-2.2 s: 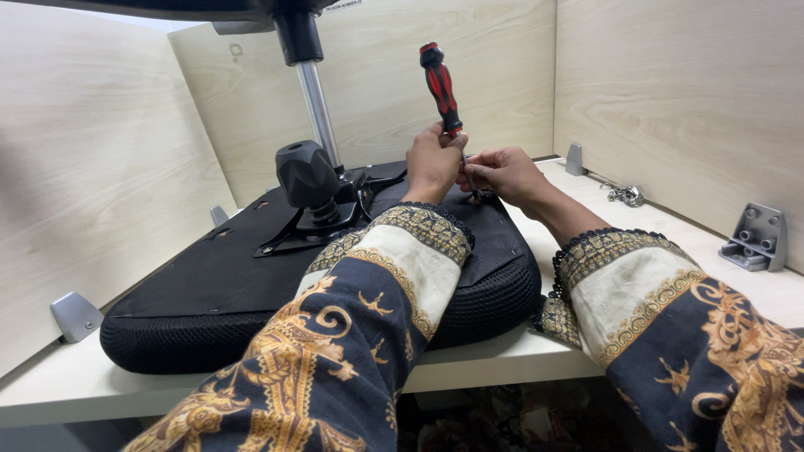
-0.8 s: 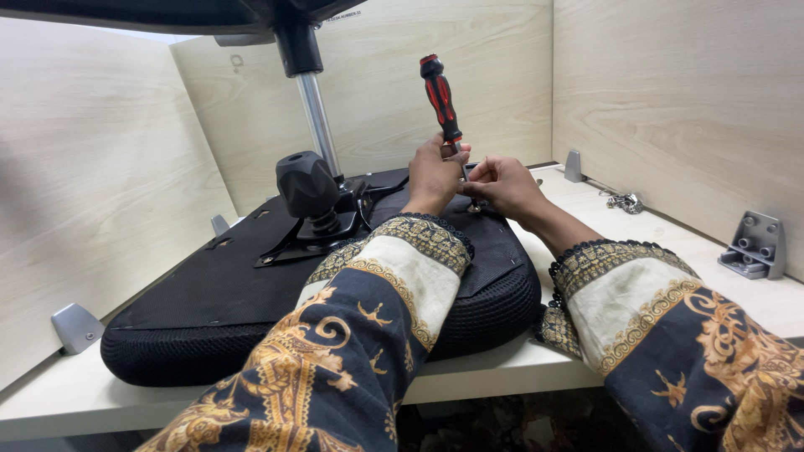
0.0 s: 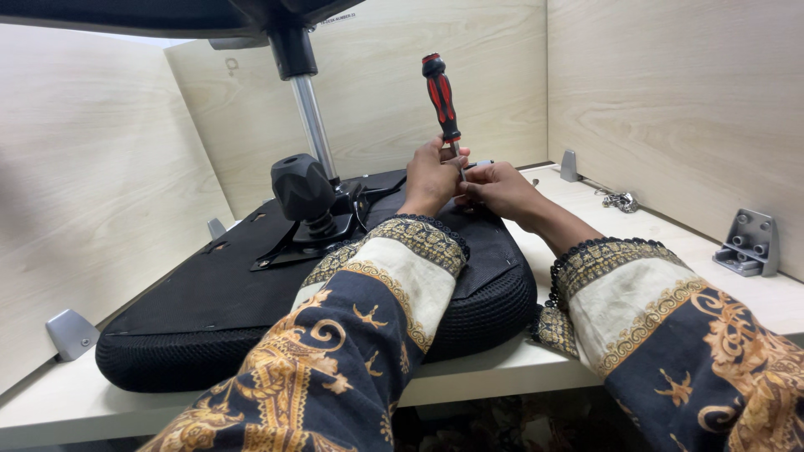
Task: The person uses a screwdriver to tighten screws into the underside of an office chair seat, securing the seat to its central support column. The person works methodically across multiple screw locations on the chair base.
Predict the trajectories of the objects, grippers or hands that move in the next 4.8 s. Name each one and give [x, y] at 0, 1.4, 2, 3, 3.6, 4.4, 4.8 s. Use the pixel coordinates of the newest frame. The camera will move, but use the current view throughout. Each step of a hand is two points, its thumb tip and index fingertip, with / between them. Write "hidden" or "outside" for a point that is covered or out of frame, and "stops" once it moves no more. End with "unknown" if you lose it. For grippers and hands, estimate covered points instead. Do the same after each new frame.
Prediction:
left hand: [462, 157]/[454, 135] [464, 157]/[448, 145] [466, 161]/[451, 155] [465, 166]/[446, 146] [462, 165]/[441, 140] [470, 158]/[455, 150] [460, 158]/[451, 151]

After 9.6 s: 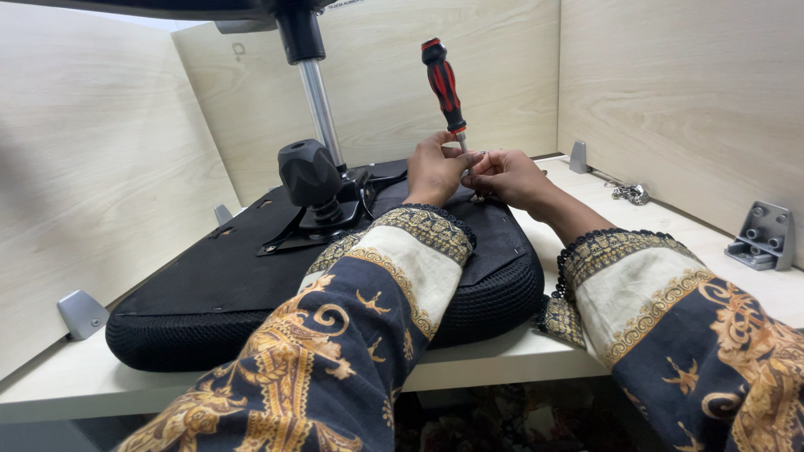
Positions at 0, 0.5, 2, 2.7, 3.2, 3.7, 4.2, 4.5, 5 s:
red and black screwdriver: [454, 114] [444, 118] [458, 114] [448, 116] [439, 123] [440, 125] [438, 123] [452, 105] [491, 80]
small metal screw: [479, 196] hidden [476, 198] [477, 195] hidden hidden hidden [509, 159] [570, 159]
left hand: [475, 156]/[456, 139] [470, 155]/[456, 139] [474, 151]/[467, 145] [471, 154]/[461, 143] [469, 152]/[457, 148] [465, 153]/[411, 130] [464, 144]/[449, 141] [479, 116]/[466, 120] [514, 94]/[500, 93]
right hand: [469, 181]/[475, 180] [469, 179]/[460, 181] [469, 181]/[467, 183] [465, 184]/[474, 181] [469, 184]/[468, 179] [472, 178]/[464, 184] [470, 180]/[470, 179] [512, 151]/[508, 160] [568, 161]/[571, 159]

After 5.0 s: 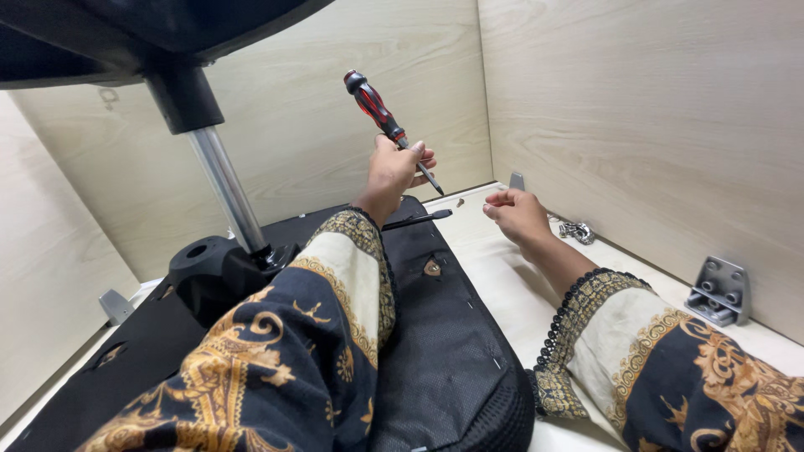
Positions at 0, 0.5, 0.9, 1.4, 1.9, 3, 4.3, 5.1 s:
red and black screwdriver: [393, 131] [384, 157] [376, 165] [353, 139] [290, 145] outside outside outside
small metal screw: [486, 205] [478, 212] [471, 219] [460, 229] [386, 162] outside [73, 378] [63, 383]
left hand: [420, 145]/[405, 143] [405, 176]/[395, 169] [394, 179]/[384, 172] [370, 155]/[360, 145] [315, 158]/[301, 140] outside outside outside
right hand: [485, 208]/[487, 203] [480, 216]/[483, 204] [475, 225]/[473, 226] [464, 234]/[468, 229] [383, 176]/[387, 160] outside [74, 392]/[89, 364] [66, 396]/[71, 379]

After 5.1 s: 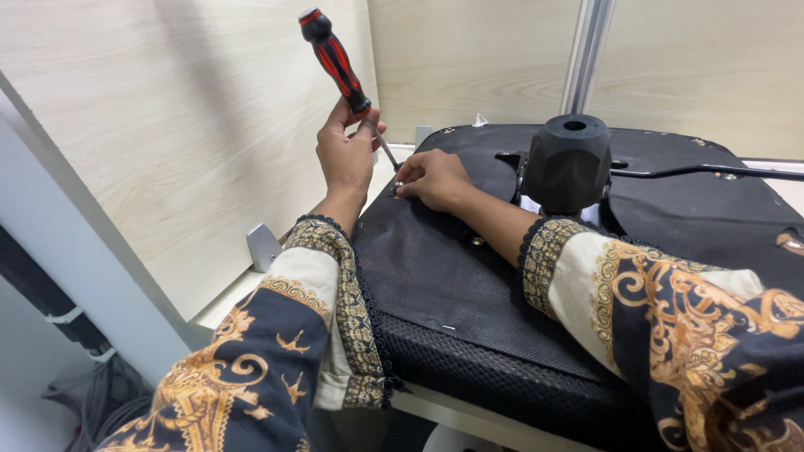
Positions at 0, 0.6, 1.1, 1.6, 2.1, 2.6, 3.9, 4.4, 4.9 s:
red and black screwdriver: [357, 98] [358, 107] [353, 108] [352, 109] [349, 111] [349, 114] [370, 102] [388, 97] [390, 94]
left hand: [375, 109]/[364, 93] [378, 118]/[363, 98] [372, 118]/[360, 97] [372, 121]/[360, 101] [370, 120]/[356, 98] [365, 127]/[351, 107] [401, 103]/[385, 100] [411, 100]/[388, 88] [394, 98]/[393, 92]
right hand: [400, 194]/[401, 183] [398, 192]/[401, 180] [398, 193]/[402, 183] [396, 194]/[400, 183] [397, 193]/[402, 183] [398, 186]/[395, 183] [385, 160]/[402, 158] [391, 159]/[391, 156] [386, 147]/[376, 146]

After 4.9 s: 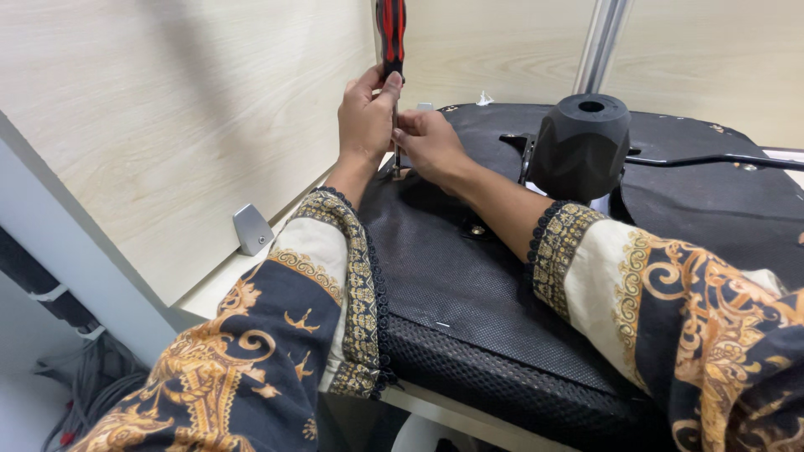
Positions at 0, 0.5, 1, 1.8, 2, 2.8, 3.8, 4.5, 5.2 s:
left hand: [396, 73]/[395, 67] [401, 77]/[391, 71] [398, 94]/[371, 79] [403, 105]/[393, 91] [393, 105]/[391, 84] [405, 109]/[397, 95] [394, 114]/[398, 100] [390, 119]/[399, 98] [393, 111]/[396, 99]
right hand: [386, 127]/[375, 126] [387, 123]/[388, 130] [392, 142]/[404, 137] [391, 133]/[383, 135] [393, 138]/[390, 139] [396, 151]/[401, 147] [390, 149]/[388, 148] [390, 150]/[388, 145] [388, 146]/[381, 143]

